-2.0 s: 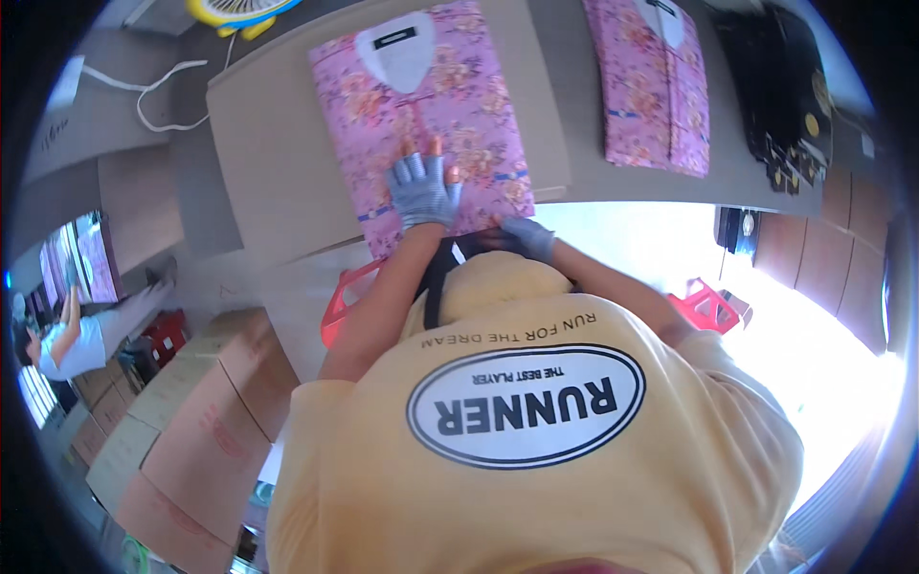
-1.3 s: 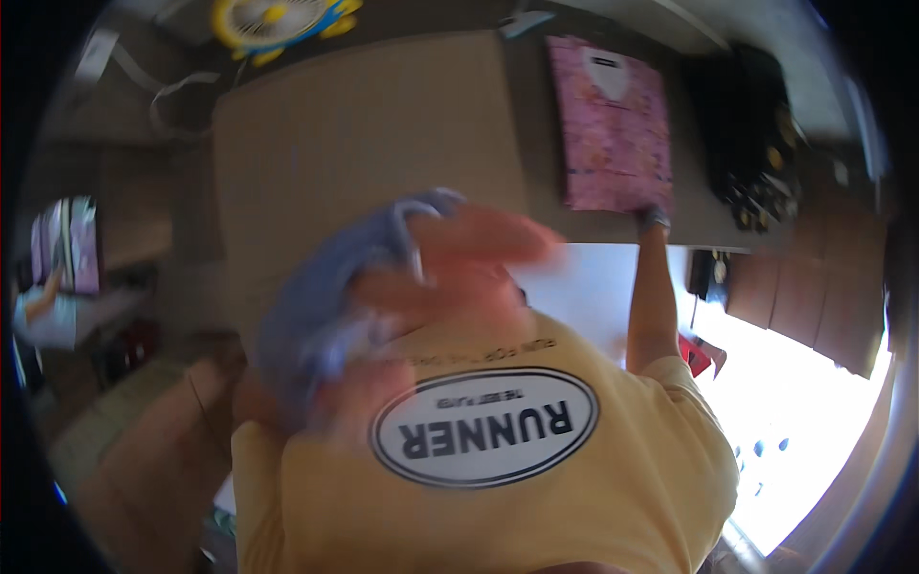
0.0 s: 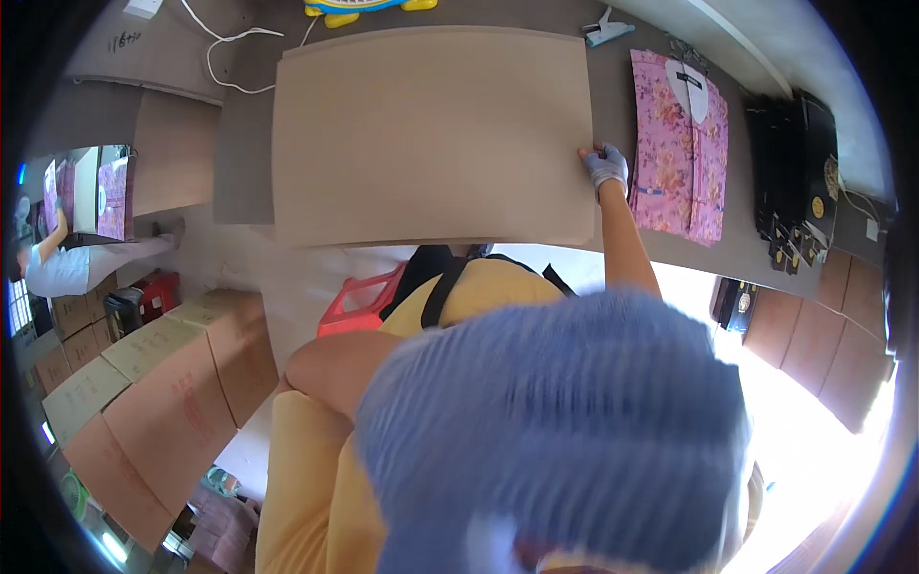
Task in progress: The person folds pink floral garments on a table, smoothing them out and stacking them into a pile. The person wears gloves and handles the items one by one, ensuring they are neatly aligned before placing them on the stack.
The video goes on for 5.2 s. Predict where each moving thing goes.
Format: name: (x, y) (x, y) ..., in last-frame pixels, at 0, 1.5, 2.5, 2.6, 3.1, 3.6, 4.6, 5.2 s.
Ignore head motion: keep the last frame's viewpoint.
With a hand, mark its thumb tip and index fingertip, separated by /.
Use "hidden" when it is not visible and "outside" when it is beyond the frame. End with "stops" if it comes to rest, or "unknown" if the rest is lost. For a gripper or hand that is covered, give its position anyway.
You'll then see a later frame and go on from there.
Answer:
pink floral paper garment: (434, 138) (436, 94) (466, 72) (478, 68) (487, 121) (408, 114) (437, 153) (498, 166)
left hand: (557, 486)/(678, 428) (460, 133)/(443, 108) (474, 154)/(458, 122) (479, 166)/(464, 131) (479, 164)/(466, 132) (486, 167)/(473, 143) (488, 219)/(475, 180) (452, 230)/(437, 185)
right hand: (582, 151)/(595, 145) (513, 123)/(510, 92) (489, 128)/(488, 98) (503, 97)/(498, 75) (544, 277)/(539, 243) (379, 97)/(375, 80) (493, 207)/(482, 182) (519, 227)/(514, 189)

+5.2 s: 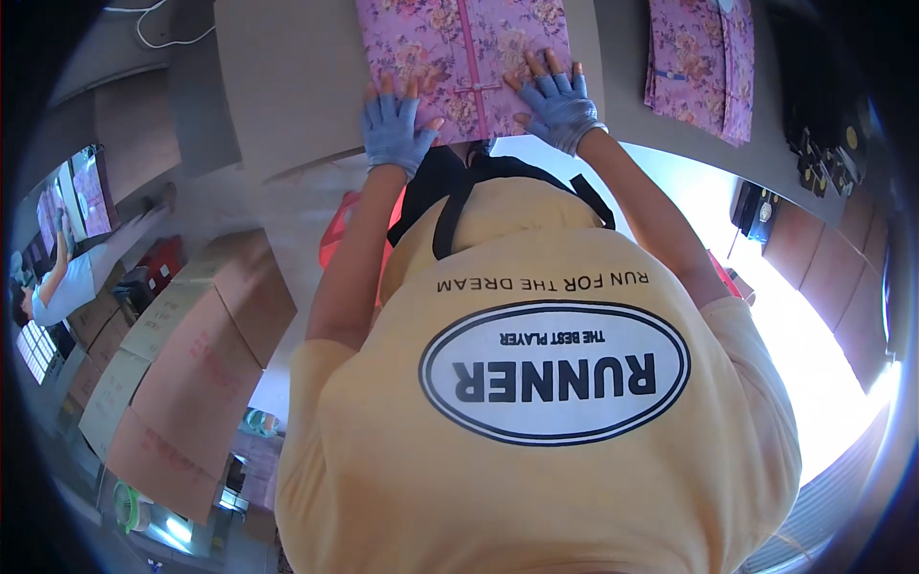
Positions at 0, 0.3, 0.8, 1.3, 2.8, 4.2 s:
pink floral paper garment: (468, 36) (468, 29) (450, 37) (455, 42) (507, 46) (503, 24)
left hand: (441, 126)/(416, 79) (433, 141)/(412, 90) (329, 129)/(352, 115) (354, 127)/(358, 123) (389, 116)/(399, 99) (432, 25)/outside
right hand: (518, 116)/(508, 75) (486, 119)/(473, 84) (624, 101)/(617, 75) (621, 113)/(644, 72) (479, 104)/(438, 93) (484, 113)/(449, 103)

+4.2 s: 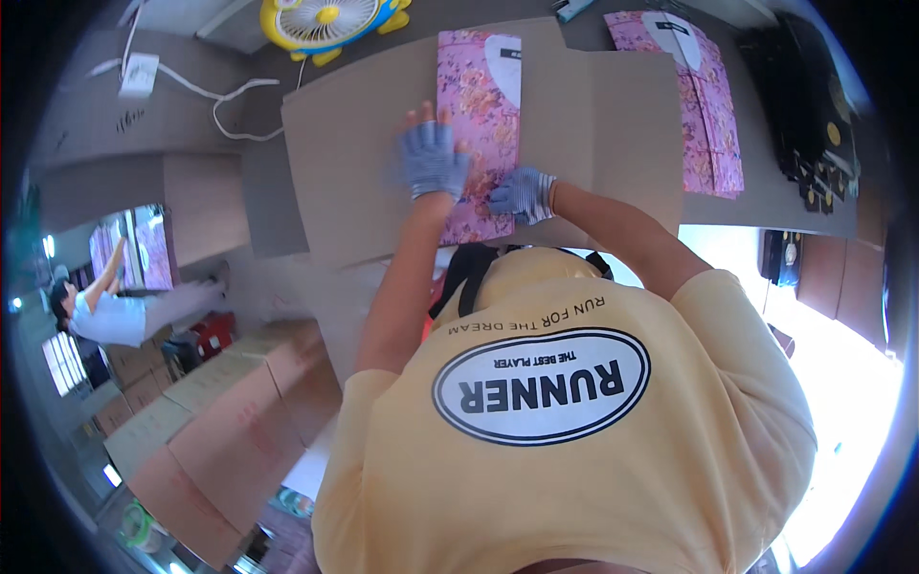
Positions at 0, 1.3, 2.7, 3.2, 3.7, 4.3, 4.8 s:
pink floral paper garment: (517, 136) (511, 150) (489, 149) (487, 137) (487, 134) (495, 148) (500, 153)
left hand: (461, 143)/(440, 114) (499, 166)/(490, 139) (500, 194)/(496, 152) (502, 198)/(500, 159) (504, 194)/(501, 157) (444, 122)/(421, 95) (505, 201)/(494, 157)
right hand: (511, 217)/(482, 210) (606, 103)/(607, 78) (559, 232)/(562, 195) (497, 73)/(498, 39) (533, 162)/(529, 128) (548, 197)/(540, 164) (545, 192)/(538, 161)

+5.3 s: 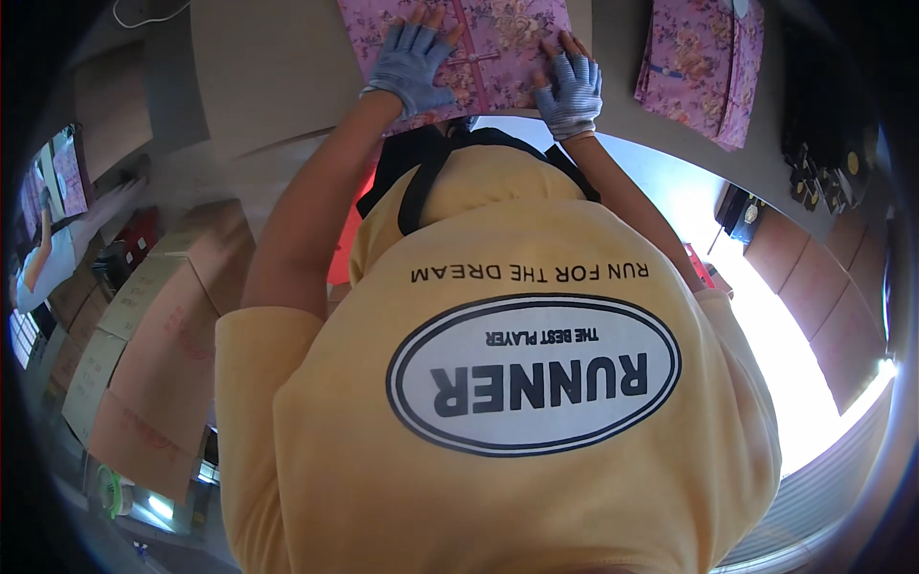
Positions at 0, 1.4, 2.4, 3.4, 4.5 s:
pink floral paper garment: (459, 26) (458, 16) (457, 15) (455, 11) outside
right hand: (534, 73)/(544, 40) (526, 79)/(537, 40) (534, 77)/(544, 43) (535, 79)/(541, 45) (481, 36)/(468, 11)

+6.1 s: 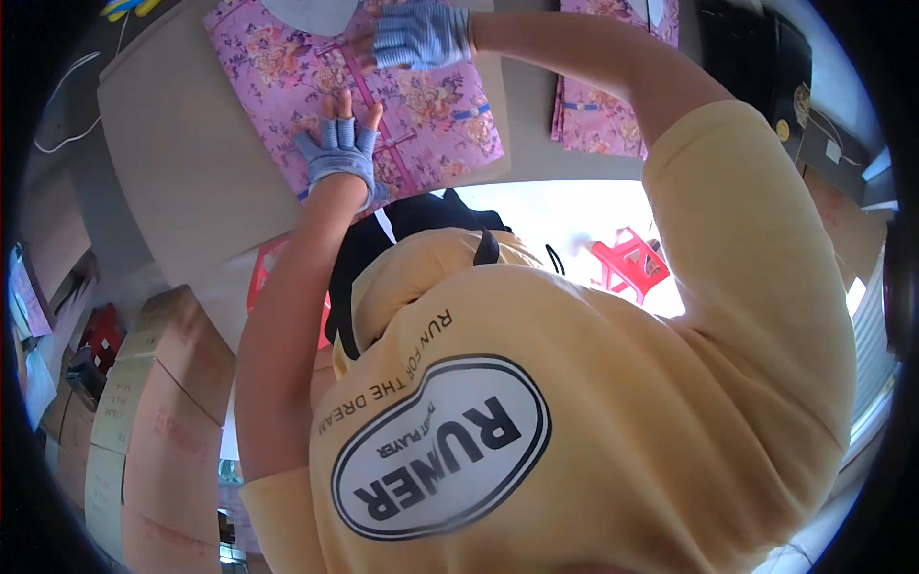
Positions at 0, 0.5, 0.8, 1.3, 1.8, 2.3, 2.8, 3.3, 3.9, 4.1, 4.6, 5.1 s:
pink floral paper garment: (356, 79) (364, 85) (362, 77) (354, 65) (355, 71) (375, 81) (361, 89) (384, 124) (669, 74) (623, 63) (653, 82) (625, 65)
pink floral paper garment: hidden hidden hidden hidden hidden hidden hidden hidden (355, 59) (355, 59) (355, 59) (294, 95)
right hand: (395, 65)/(357, 68) (438, 128)/(407, 139) (454, 165)/(419, 154) (417, 100)/(403, 52) outside outside (411, 85)/(396, 48) (490, 187)/(508, 168) (641, 139)/(639, 121) (616, 123)/(613, 115) (583, 168)/(595, 152) (470, 49)/(509, 39)

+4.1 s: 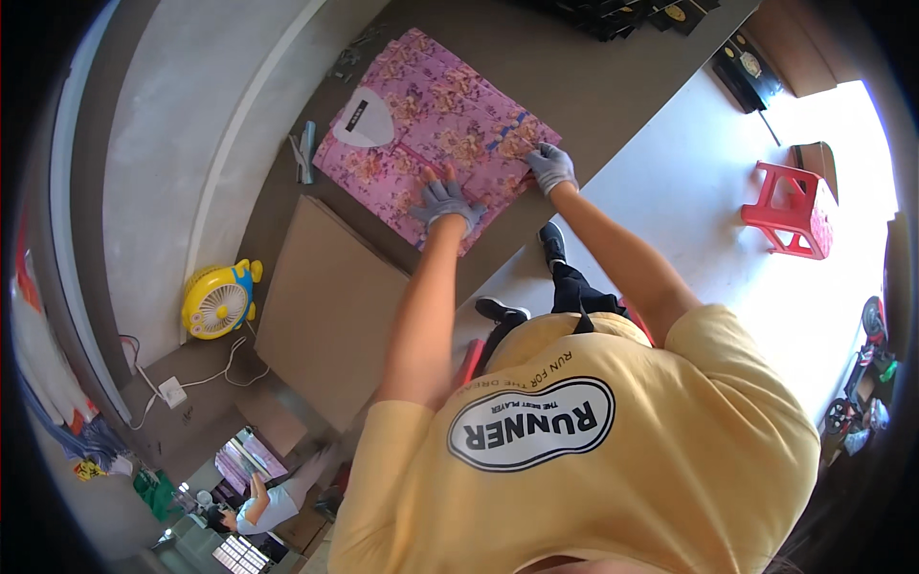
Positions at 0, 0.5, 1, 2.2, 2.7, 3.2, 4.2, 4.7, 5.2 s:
pink floral paper garment: (431, 151) (414, 167) (377, 207) stops
pink floral paper garment: (333, 309) (333, 309) (332, 342) (339, 330) (335, 338) (336, 332) (348, 333) (326, 352) (344, 341)
left hand: (486, 200)/(445, 164) (459, 201)/(419, 168) (394, 365)/(389, 361) (321, 377)/(321, 380) (334, 330)/(310, 322) (335, 321)/(317, 314) (371, 339)/(351, 327) (371, 336)/(350, 325) (387, 336)/(365, 324)
right hand: (529, 155)/(530, 146) (502, 247)/(499, 224) (381, 251)/(394, 218) (398, 192)/(404, 184) (322, 291)/(304, 272) (340, 309)/(325, 286) (305, 241)/(294, 228) (423, 371)/(406, 358) (272, 325)/(262, 316)

